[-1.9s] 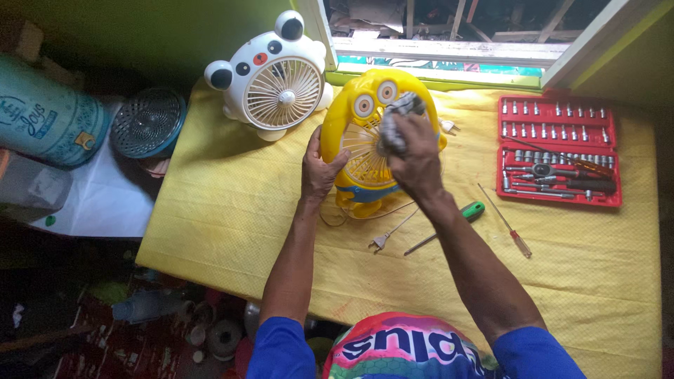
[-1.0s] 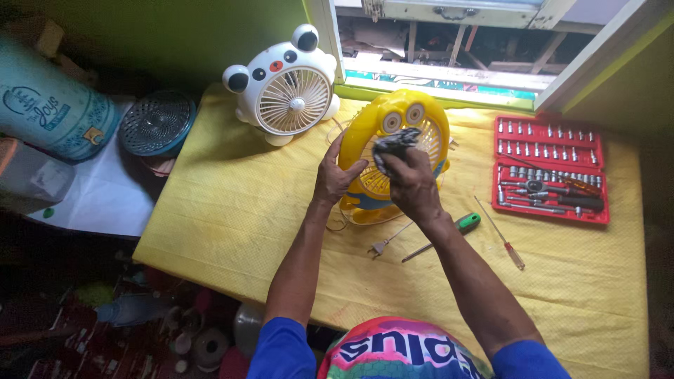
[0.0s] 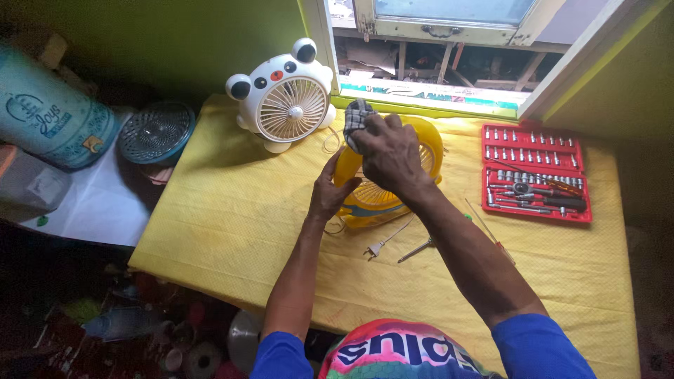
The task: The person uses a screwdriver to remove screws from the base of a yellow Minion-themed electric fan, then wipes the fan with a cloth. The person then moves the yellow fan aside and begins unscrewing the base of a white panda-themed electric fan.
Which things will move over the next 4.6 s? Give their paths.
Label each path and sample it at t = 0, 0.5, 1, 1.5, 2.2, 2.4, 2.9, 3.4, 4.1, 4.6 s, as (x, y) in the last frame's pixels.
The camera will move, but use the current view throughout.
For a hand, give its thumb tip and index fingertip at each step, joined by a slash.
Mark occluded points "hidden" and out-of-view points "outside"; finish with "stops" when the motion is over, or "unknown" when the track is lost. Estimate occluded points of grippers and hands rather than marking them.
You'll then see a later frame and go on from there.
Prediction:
yellow Minion fan: (385, 173) (383, 170) (383, 151) (377, 155) (379, 161) (378, 162) (382, 169) (380, 171) (377, 167) (313, 146)
striped cloth: (358, 120) (441, 132) (375, 201) (419, 183) (461, 182) (495, 196) (488, 198) (527, 210) (518, 215) (518, 215)
left hand: (362, 179)/(344, 147) (356, 176)/(341, 146) (354, 159)/(340, 137) (351, 168)/(336, 145) (350, 171)/(333, 146) (350, 174)/(332, 148) (353, 184)/(336, 155) (352, 191)/(331, 163) (337, 198)/(319, 177) (271, 180)/(257, 163)
right hand: (370, 147)/(360, 139) (437, 151)/(439, 130) (376, 220)/(376, 202) (407, 201)/(410, 186) (458, 198)/(459, 184) (482, 209)/(488, 193) (460, 218)/(478, 198) (495, 221)/(506, 207) (432, 146)/(418, 146) (358, 124)/(356, 120)

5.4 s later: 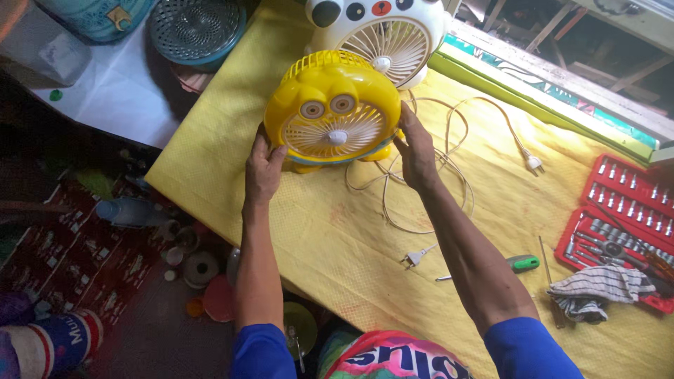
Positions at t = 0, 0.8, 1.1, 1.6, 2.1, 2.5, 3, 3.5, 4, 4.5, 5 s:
yellow Minion fan: (333, 114) (337, 137) (337, 137) (337, 137) (337, 137) (337, 137) (337, 137) (337, 137) (337, 137) (353, 132) (363, 73)
white panda fan: (377, 34) (377, 34) (377, 34) (396, 63) (516, 153) (487, 225) (472, 234) (479, 244) stops
left hand: (285, 145)/(271, 118) (390, 92)/(388, 61) (367, 43)/outside (412, 51)/(424, 9) (548, 162)/(575, 119) (545, 228)/(571, 175) (434, 244)/(415, 206) (431, 258)/(417, 222) (321, 213)/(307, 195) (289, 158)/(288, 138) (298, 75)/(299, 61)
right hand: (412, 118)/(399, 105) (457, 73)/(444, 67) (447, 60)/(443, 50) (448, 82)/(468, 54) (568, 209)/(600, 185) (557, 269)/(563, 251) (531, 266)/(527, 266) (514, 272)/(545, 257) (457, 197)/(442, 183) (431, 120)/(418, 110) (438, 76)/(427, 66)

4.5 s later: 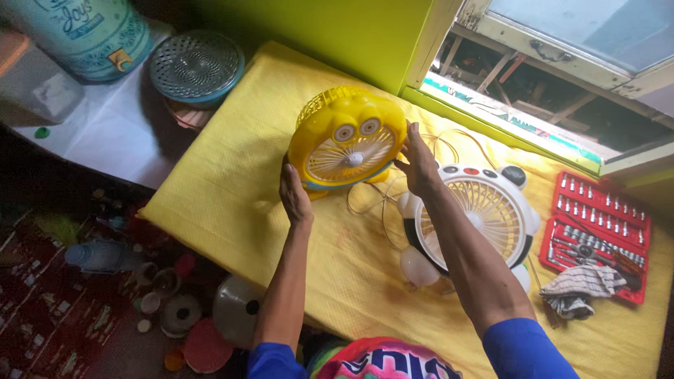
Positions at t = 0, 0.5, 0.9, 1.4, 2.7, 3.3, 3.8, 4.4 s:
yellow Minion fan: (348, 142) (355, 87) (358, 87) (393, 132) stops
white panda fan: (470, 223) (470, 223) (470, 223) (470, 223) (490, 220) (458, 237) (431, 259) (443, 215)
left hand: (291, 166)/(288, 150) (297, 94)/(296, 84) (295, 103)/(292, 94) (386, 210)/(382, 200) (427, 208)/(422, 181) (384, 211)/(389, 201) (377, 227)/(383, 222) (396, 177)/(397, 164)
right hand: (416, 126)/(403, 122) (418, 90)/(407, 86) (428, 97)/(416, 94) (543, 227)/(549, 216) (510, 269)/(527, 251) (533, 268)/(506, 249) (481, 281)/(481, 258) (478, 251)/(490, 226)

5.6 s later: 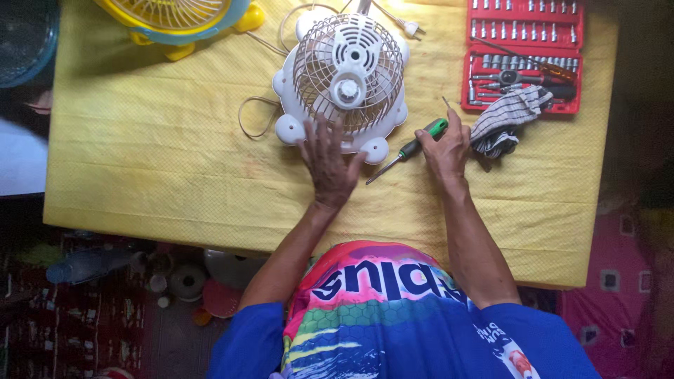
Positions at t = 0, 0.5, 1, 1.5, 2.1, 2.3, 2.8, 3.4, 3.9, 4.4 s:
green-handled screwdriver: (414, 146) (442, 170) (462, 186) (454, 132) (390, 94) (379, 104) (361, 146) (332, 214) (354, 158) (374, 130)
left hand: (365, 153)/(338, 119) (376, 169)/(369, 147) (374, 163)/(364, 148) (375, 162)/(366, 147) (375, 160)/(363, 144) (375, 162)/(363, 147) (376, 161)/(363, 146) stops
right hand: (418, 136)/(450, 111) (418, 136)/(452, 112) (436, 136)/(465, 101) (437, 123)/(476, 95) (400, 135)/(425, 98) (392, 142)/(414, 108) (376, 148)/(400, 119) (381, 154)/(396, 124) (381, 151)/(394, 118) (379, 152)/(388, 119)

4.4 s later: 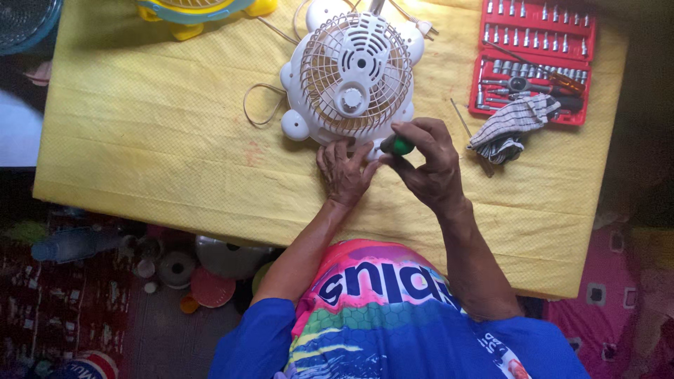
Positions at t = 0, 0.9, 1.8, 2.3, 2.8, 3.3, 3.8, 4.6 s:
left hand: (381, 162)/(369, 143) (371, 150)/(364, 136) (367, 111)/(357, 86) (369, 108)/(359, 82) (375, 122)/(359, 81) (375, 124)/(360, 84) (376, 123)/(359, 83) (378, 132)/(357, 79)
right hand: (384, 156)/(398, 123) (395, 158)/(406, 127) (396, 160)/(410, 121) (392, 153)/(411, 115) (390, 151)/(405, 118) (390, 153)/(396, 122) (396, 155)/(405, 122) (392, 153)/(407, 117)

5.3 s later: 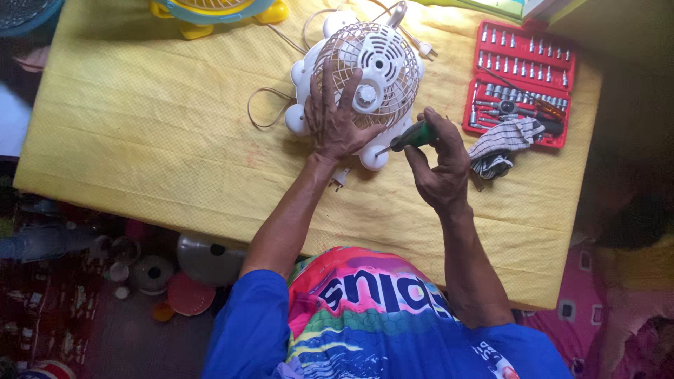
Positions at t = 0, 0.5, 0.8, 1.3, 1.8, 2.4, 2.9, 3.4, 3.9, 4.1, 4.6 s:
white panda fan: (360, 84) (362, 82) (363, 83) (361, 83) (363, 85) (363, 81) (363, 89) (360, 98) (362, 96) stops
green-handled screwdriver: (409, 138) (405, 133) (407, 134) (402, 147) (412, 143) (425, 134) (428, 133) (429, 136) (445, 136) (438, 137) (424, 138)
left hand: (386, 131)/(358, 71) (384, 132)/(356, 77) (383, 133)/(353, 79) (371, 143)/(346, 102) (385, 172)/(372, 136) (382, 168)/(369, 135) (384, 170)/(372, 139) stops
right hand: (404, 148)/(428, 110) (399, 149)/(417, 110) (403, 147)/(415, 108) (395, 158)/(410, 124) (404, 154)/(427, 118) (421, 146)/(447, 108) (428, 146)/(456, 106) (428, 153)/(454, 114) (449, 154)/(478, 116) (441, 155)/(470, 117) (423, 153)/(448, 117)

